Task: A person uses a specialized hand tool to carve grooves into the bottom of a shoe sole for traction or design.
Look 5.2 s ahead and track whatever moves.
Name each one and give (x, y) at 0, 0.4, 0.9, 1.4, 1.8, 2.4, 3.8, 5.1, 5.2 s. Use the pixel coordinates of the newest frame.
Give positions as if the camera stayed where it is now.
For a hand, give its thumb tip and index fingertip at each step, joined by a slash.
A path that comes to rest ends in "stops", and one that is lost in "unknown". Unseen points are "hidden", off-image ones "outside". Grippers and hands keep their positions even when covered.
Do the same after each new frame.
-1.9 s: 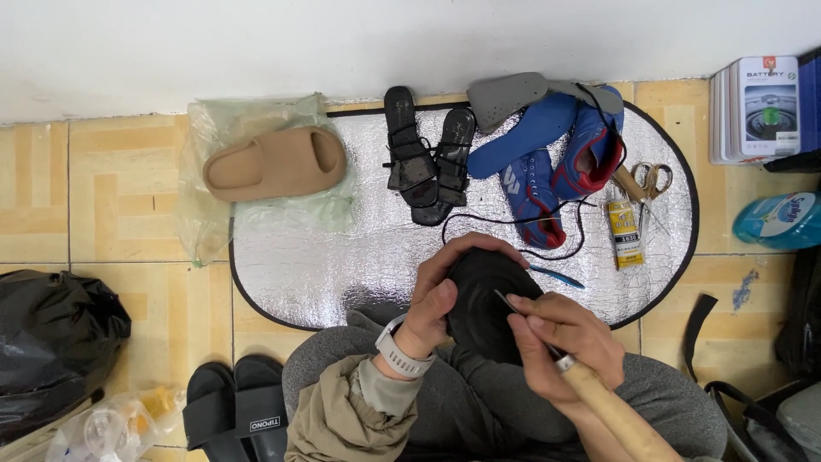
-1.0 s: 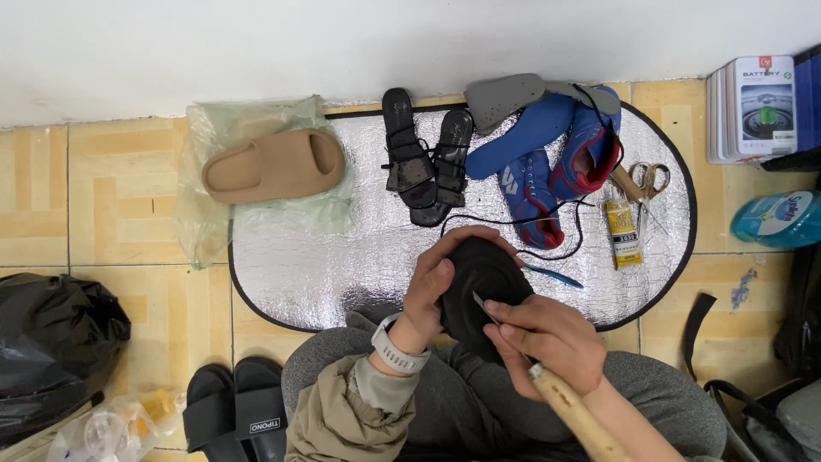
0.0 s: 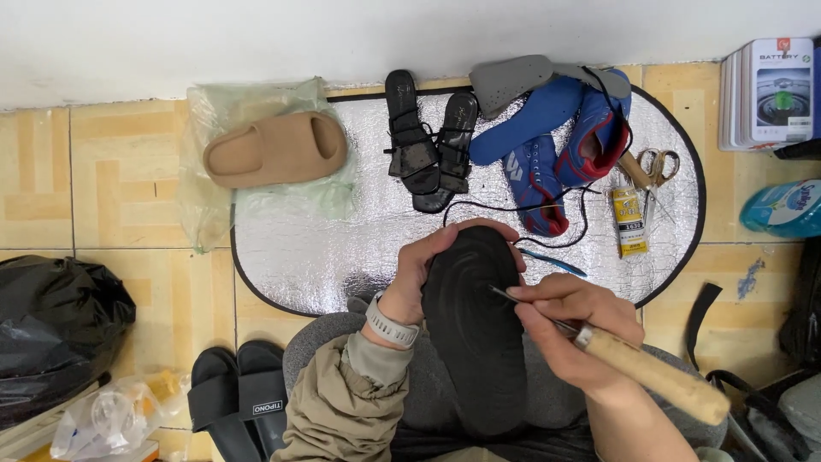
black shoe with grooved sole: (477, 327) (493, 325) (493, 296) (501, 285) (495, 290) (495, 292) (499, 292) (497, 327) (494, 327)
wooden-handled carving tool: (611, 352) (585, 374) (570, 382) (541, 401) (558, 390) (563, 390) (560, 390) (603, 371) (590, 371)
left hand: (453, 230)/(516, 235) (451, 255)/(512, 237) (452, 275)/(503, 235) (448, 276)/(500, 235) (446, 279)/(495, 235) (446, 282)/(496, 235) (435, 273)/(487, 226) (425, 239)/(490, 220) (429, 231)/(498, 220)
right hand: (518, 315)/(542, 318) (510, 307)/(534, 320) (507, 315)/(528, 322) (490, 328)/(507, 338) (503, 322)/(525, 332) (504, 320)/(526, 330) (507, 319)/(529, 332) (531, 306)/(560, 314) (512, 312)/(541, 315)

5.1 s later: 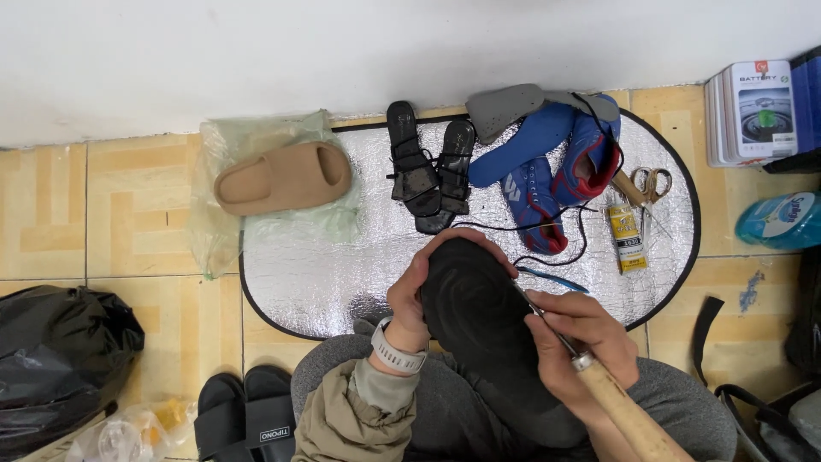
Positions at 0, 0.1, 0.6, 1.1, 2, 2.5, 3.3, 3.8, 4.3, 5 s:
black shoe with grooved sole: (494, 340) (491, 341) (490, 341) (480, 347) (470, 351) hidden hidden hidden (465, 355) (472, 343)
wooden-handled carving tool: (598, 381) (585, 381) (563, 386) (590, 367) (611, 368) (553, 385) (619, 363) (572, 371) (559, 386) (640, 357)
left hand: (424, 258)/(484, 239) (428, 251)/(492, 239) (438, 253)/(499, 243) (453, 236)/(505, 244) (451, 242)/(509, 257) unknown
right hand: (527, 321)/(554, 327) (509, 326)/(537, 328) (495, 331)/(512, 335) (515, 349)/(529, 344) (523, 333)/(546, 335) (493, 335)/(508, 340) (528, 341)/(551, 338) (494, 341)/(513, 338) (489, 351)/(505, 354) (547, 336)/(565, 333)

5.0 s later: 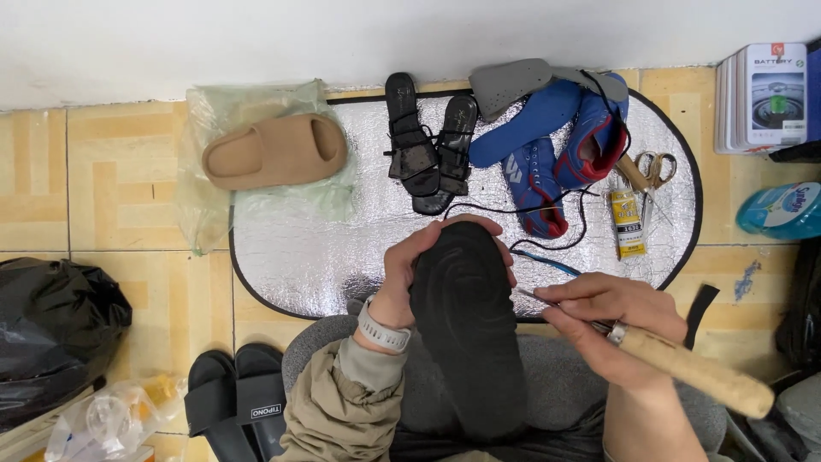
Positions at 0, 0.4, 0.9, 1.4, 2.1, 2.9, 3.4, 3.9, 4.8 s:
black shoe with grooved sole: (470, 330) (483, 300) (482, 302) (489, 297) (488, 306) (494, 301) (491, 303) (493, 303) (466, 360)
wooden-handled carving tool: (644, 346) (579, 380) (594, 360) (557, 397) (563, 384) (546, 396) (578, 376) (533, 405) (639, 304)
left hand: (434, 225)/(498, 228) (426, 281)/(476, 233) (421, 292)/(466, 240) (411, 289)/(456, 236) (419, 299)/(458, 248) (425, 297)/(464, 247) (425, 299)/(463, 249) (420, 297)/(463, 246) (475, 245)/(530, 263)
right hand: (546, 323)/(566, 320) (505, 331)/(528, 327) (510, 317)/(535, 324) (495, 337)/(513, 343) (496, 326)/(517, 336) (491, 336)/(511, 348) (499, 325)/(525, 336) (487, 338)/(505, 347) (551, 295)/(555, 295)

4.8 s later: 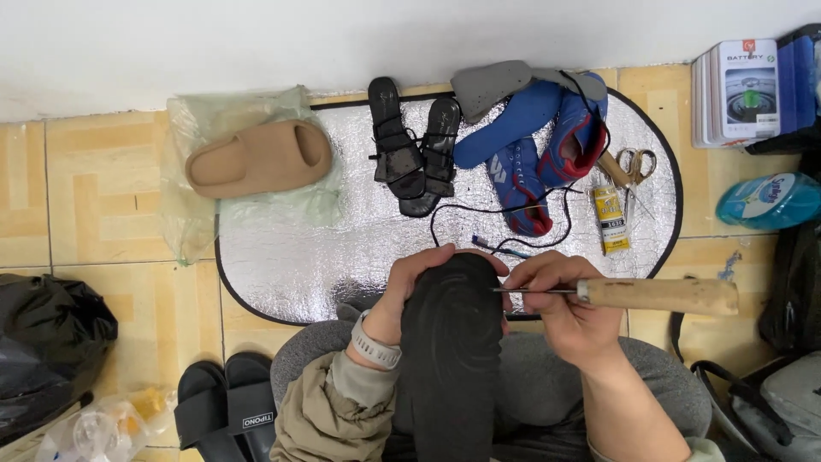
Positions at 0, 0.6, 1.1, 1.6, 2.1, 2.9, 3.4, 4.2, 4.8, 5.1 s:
black shoe with grooved sole: (452, 357) (455, 360) (452, 336) (455, 299) (456, 285) (449, 328) (450, 333) (461, 361) (460, 346) (460, 324)
wooden-handled carving tool: (616, 294) (597, 308) (580, 352) (574, 355) (584, 346) (599, 334) (592, 322) (620, 310) (600, 345) (583, 345)
left hand: (456, 243)/(511, 258) (449, 245)/(499, 258) (416, 245)/(476, 244) (403, 295)/(442, 245) (400, 300)/(428, 242) (411, 240)/(477, 244) (411, 244)/(478, 242) (466, 256)/(522, 277) (452, 248)/(508, 258) (413, 229)/(484, 219)
right hand: (531, 289)/(536, 289) (509, 298)/(519, 296) (496, 319)/(512, 318) (499, 310)/(519, 313) (506, 314)/(524, 310) (507, 329)/(523, 325) (505, 324)/(522, 319) (531, 302)/(541, 305) (517, 304)/(521, 306) (500, 298)/(505, 299)

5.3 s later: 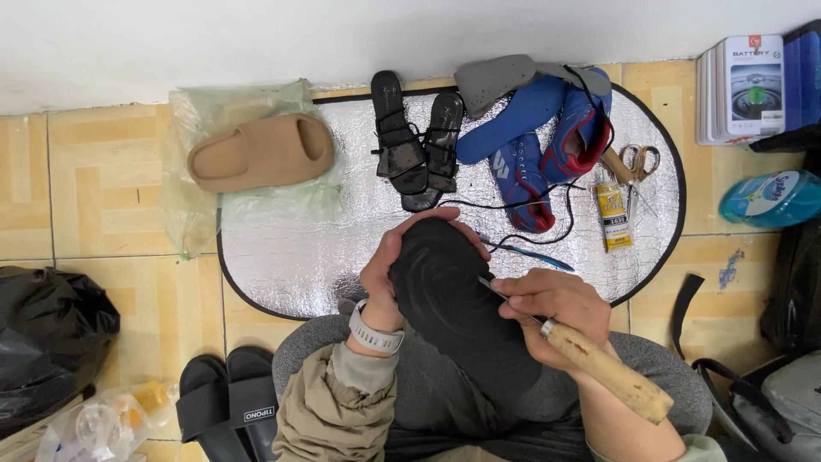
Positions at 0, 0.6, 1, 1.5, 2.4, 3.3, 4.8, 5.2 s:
black shoe with grooved sole: (462, 308) (460, 278) (458, 271) (465, 309) (462, 309) (454, 295) (453, 276) (456, 278)
wooden-handled carving tool: (573, 345) (560, 354) (587, 339) (610, 329) (581, 351) (564, 365) (567, 362) (563, 342)
left hand: (390, 232)/(460, 210) (405, 324)/(421, 254) (427, 341)/(426, 279) (380, 245)/(442, 218) (385, 254)/(450, 229) (383, 279)/(433, 231) (399, 331)/(404, 267) (406, 337)/(406, 273)
right hand: (489, 296)/(500, 295) (493, 308)/(515, 310) (514, 309)/(534, 307) (522, 306)/(541, 301) (500, 310)/(523, 318) (491, 314)/(511, 322) (495, 328)/(514, 327) (495, 322)/(514, 318)

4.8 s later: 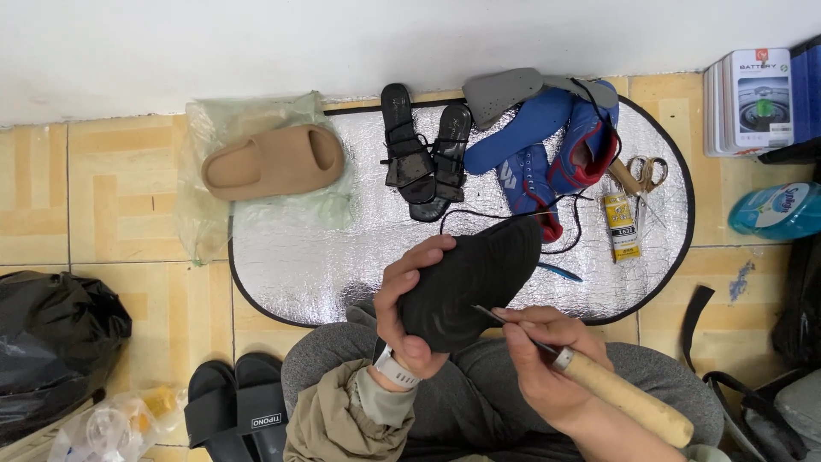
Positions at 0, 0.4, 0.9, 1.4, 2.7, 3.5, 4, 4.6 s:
black shoe with grooved sole: (471, 282) (474, 285) (480, 300) (491, 316) (471, 344) (452, 357) (447, 355) (442, 349)
wooden-handled carving tool: (582, 371) (578, 351) (612, 311) (612, 334) (621, 343) (565, 361) (534, 386) (567, 378)
left hand: (418, 336)/(422, 273) (424, 342)/(425, 279) (411, 320)/(437, 263) (404, 297)/(457, 252) (435, 245)/(493, 247) (460, 250)/(506, 274) (461, 246)/(500, 274) (448, 255)/(469, 253)
right hand: (509, 335)/(528, 335) (509, 329)/(528, 326) (535, 308)/(551, 303) (543, 275)/(557, 287) (535, 330)/(554, 318) (487, 334)/(504, 331) (478, 336)/(488, 340) (505, 368)/(517, 371)

